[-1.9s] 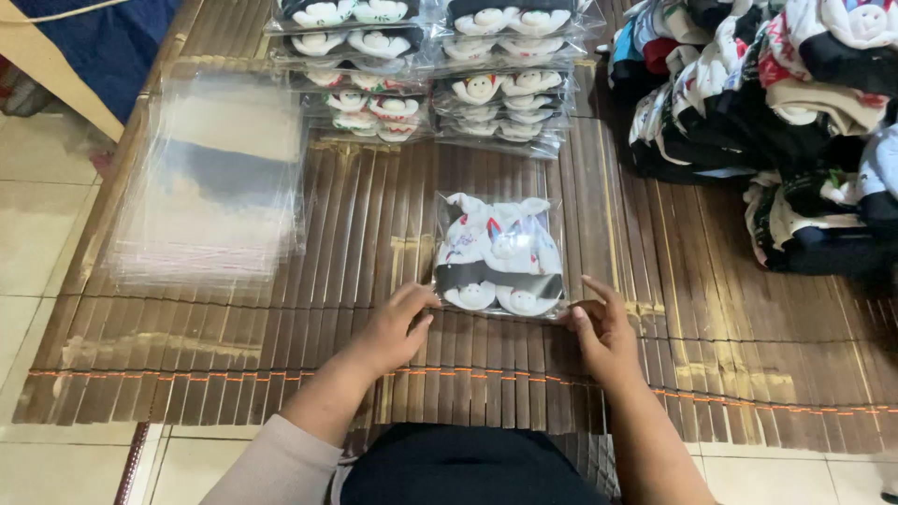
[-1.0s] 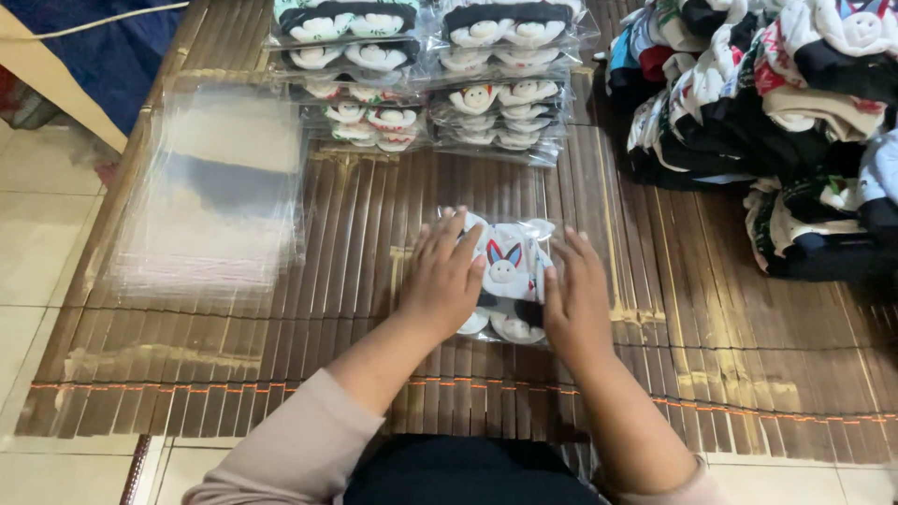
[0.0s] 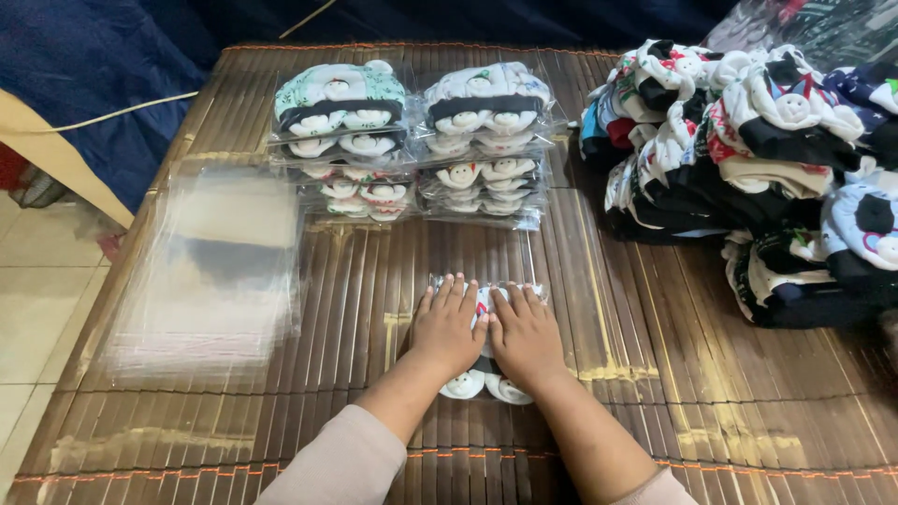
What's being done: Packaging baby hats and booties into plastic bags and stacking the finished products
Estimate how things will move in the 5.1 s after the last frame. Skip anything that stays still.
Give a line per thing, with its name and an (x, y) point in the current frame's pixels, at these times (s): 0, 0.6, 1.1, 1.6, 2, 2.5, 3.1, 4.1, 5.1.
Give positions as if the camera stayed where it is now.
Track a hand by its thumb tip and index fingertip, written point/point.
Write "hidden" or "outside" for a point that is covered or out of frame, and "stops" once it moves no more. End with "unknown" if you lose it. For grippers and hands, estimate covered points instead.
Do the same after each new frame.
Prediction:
bagged white bunny hat and booties set: (485, 339) (484, 338) (485, 335) (485, 336) (485, 335) (487, 334) (489, 341) (360, 52) (340, 88)
left hand: (484, 319)/(472, 283) (481, 319)/(472, 282) (482, 318)/(472, 279) (481, 318)/(471, 278) (481, 318)/(472, 277) (478, 305)/(468, 265) (411, 372)/(388, 352) (303, 55)/(298, 26) (426, 234)/(416, 175)
right hand: (492, 319)/(492, 291) (493, 318)/(492, 290) (492, 318)/(493, 288) (492, 321)/(493, 288) (492, 317)/(493, 287) (498, 306)/(494, 278) (460, 400)/(455, 351) (512, 443)/(524, 391) (532, 431)/(533, 382)

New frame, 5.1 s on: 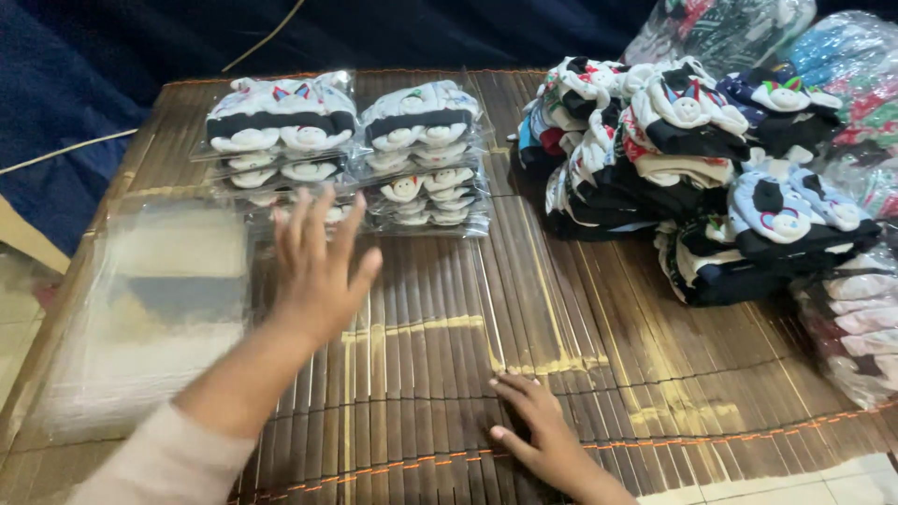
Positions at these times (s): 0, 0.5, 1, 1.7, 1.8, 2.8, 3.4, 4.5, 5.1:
light blue baby hat with black brim: (797, 213) (797, 213) (775, 193) (795, 179) (789, 180) hidden (475, 315) (444, 360) (444, 360)
light blue baby bootie: (770, 205) (770, 205) (759, 185) hidden hidden hidden (431, 306) (325, 347) (337, 356)
light blue baby bootie: (831, 199) (831, 199) (798, 194) hidden hidden hidden (494, 293) (538, 343) (559, 347)
left hand: (374, 251)/(358, 195) (350, 440)/(345, 397) (349, 441)/(348, 400) (350, 439)/(348, 399) (350, 440)/(347, 400) (349, 439)/(345, 399) (356, 437)/(350, 398) (313, 378)/(308, 355) (433, 406)/(447, 377)
right hand: (496, 433)/(493, 385) (760, 273)/(778, 207) (811, 228)/(808, 205) (837, 187)/(824, 163) (826, 192)/(822, 176) unknown

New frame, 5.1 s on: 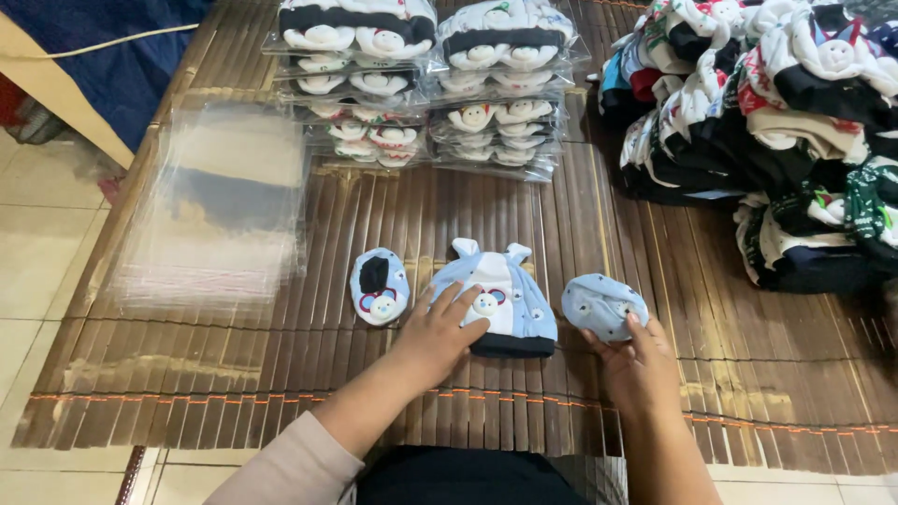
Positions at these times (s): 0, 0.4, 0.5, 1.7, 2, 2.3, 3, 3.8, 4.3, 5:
light blue baby bootie: (379, 286) (379, 286) (379, 286) (379, 286) (379, 286) (373, 278) (556, 275) (479, 332) (471, 340) (461, 353)
light blue baby bootie: (603, 307) (601, 311) (601, 313) (527, 330) (529, 341) (529, 341) (529, 341) (529, 341) (529, 341) (515, 349)
left hand: (463, 347)/(482, 321) (460, 332)/(468, 318) (464, 323)/(473, 313) (482, 327)/(490, 309) (490, 323)/(480, 304) (491, 330)/(493, 319) (467, 340)/(478, 321) (459, 320)/(465, 307) (460, 337)/(464, 320) (447, 349)/(478, 317)
right hand: (635, 316)/(622, 299) (633, 317)/(618, 309) (622, 321)/(615, 311) (526, 346)/(529, 319) (422, 350)/(413, 312) (387, 318)/(348, 293) (579, 292)/(578, 271) (466, 370)/(464, 339) (440, 382)/(452, 351) (524, 361)/(520, 338)

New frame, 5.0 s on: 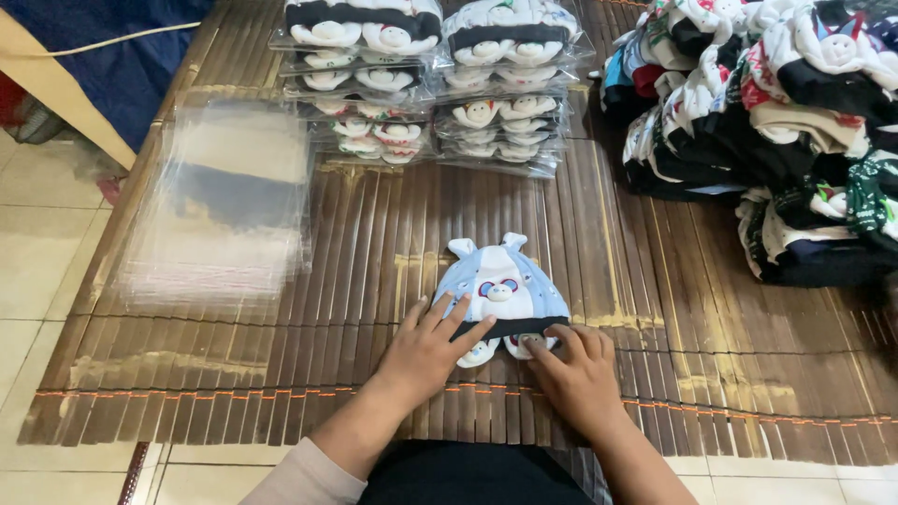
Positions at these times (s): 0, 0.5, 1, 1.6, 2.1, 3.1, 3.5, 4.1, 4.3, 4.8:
light blue baby hat with black brim: (500, 289) (496, 289) (496, 289) (496, 289) (498, 288) (492, 266) (490, 262) (588, 291) (595, 292) (607, 291)
light blue baby bootie: (526, 346) (527, 349) (522, 343) (522, 343) (529, 342) hidden hidden (594, 356) (599, 357) (605, 355)
clear plastic bag: hidden hidden (217, 201) (296, 304) (320, 315) (320, 315) (320, 315) (332, 316) (381, 298) (425, 271)
left hand: (457, 347)/(489, 314) (457, 344)/(476, 306) (244, 279)/(234, 242) (352, 350)/(338, 326) (437, 312)/(418, 305) (489, 307)/(481, 268) (498, 296)/(488, 272) (388, 382)/(371, 347) (446, 368)/(434, 328) (469, 362)/(462, 326)
right hand: (535, 359)/(531, 336) (536, 362)/(530, 338) (531, 362)/(525, 336) (532, 366)/(534, 332) (536, 296)/(566, 301) (504, 305)/(507, 274) (486, 315)/(501, 272) (604, 321)/(623, 290) (612, 320)/(632, 291) (627, 311)/(643, 290)

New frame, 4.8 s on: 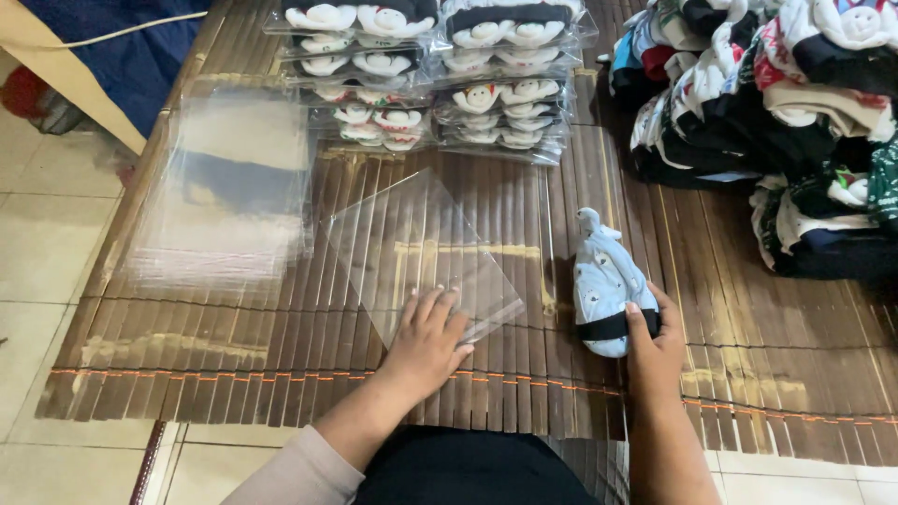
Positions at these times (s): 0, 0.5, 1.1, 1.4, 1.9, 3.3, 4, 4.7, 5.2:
light blue baby hat with black brim: (610, 281) (611, 281) (610, 280) (612, 279) (581, 298) (516, 310) (517, 286) (488, 284) (487, 283)
light blue baby bootie: (608, 346) (608, 347) (607, 347) (609, 346) (600, 378) (533, 391) hidden hidden hidden
clear plastic bag: (425, 260) (422, 254) (422, 241) (417, 238) (433, 246) (452, 241) (482, 254) (469, 260) (468, 261)
left hand: (469, 351)/(463, 315) (457, 324)/(464, 315) (438, 313)/(451, 295) (418, 307)/(428, 290) (432, 311)/(447, 267) (471, 306)/(475, 280) (529, 360)/(542, 334) (509, 347)/(516, 319) (510, 349)/(520, 324)
right hand: (631, 302)/(648, 280) (632, 304)/(648, 284) (630, 301)/(647, 283) (633, 299)/(649, 281) (610, 341)/(629, 299) (530, 357)/(567, 322) (528, 352)/(561, 331) (498, 371)/(512, 318) (521, 349)/(524, 336)

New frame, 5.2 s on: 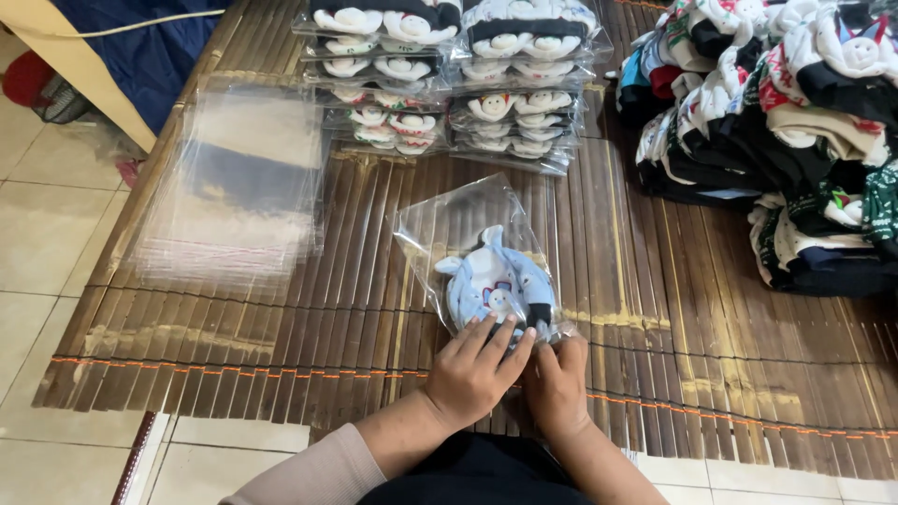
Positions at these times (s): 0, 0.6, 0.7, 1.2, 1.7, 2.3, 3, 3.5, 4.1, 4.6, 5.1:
light blue baby hat with black brim: (498, 285) (500, 285) (498, 281) (483, 259) (487, 259) (510, 255) (524, 213) (488, 244) (502, 270) (492, 278) (491, 277)
light blue baby bootie: hidden hidden hidden (480, 326) (479, 322) (478, 271) (491, 216) (462, 295) (468, 338) stops
light blue baby bootie: hidden (547, 327) (544, 325) (518, 308) (520, 306) (537, 277) (550, 235) (516, 291) (515, 340) (505, 338) (503, 339)
clear plastic bag: (481, 262) (483, 261) (479, 256) (473, 244) (479, 241) (513, 257) (529, 205) (489, 279) (494, 323) (486, 327) (486, 328)
left hand: (519, 351)/(530, 327) (512, 349)/(524, 324) (510, 346)/(522, 323) (471, 326)/(486, 293) (463, 324)/(449, 275) (454, 231)/(460, 212) (454, 157)/(479, 149) (425, 338)/(450, 313) (501, 268)/(502, 230) (488, 281)/(488, 242) (484, 283)/(487, 242)
right hand: (526, 352)/(530, 340) (508, 372)/(513, 336) (509, 367)/(514, 337) (538, 333)/(549, 321) (551, 291)/(549, 267) (591, 249)/(583, 226) (646, 179)/(631, 164) (568, 366)/(544, 333) (507, 276)/(507, 244) (490, 287)/(503, 248) (491, 287)/(502, 247)

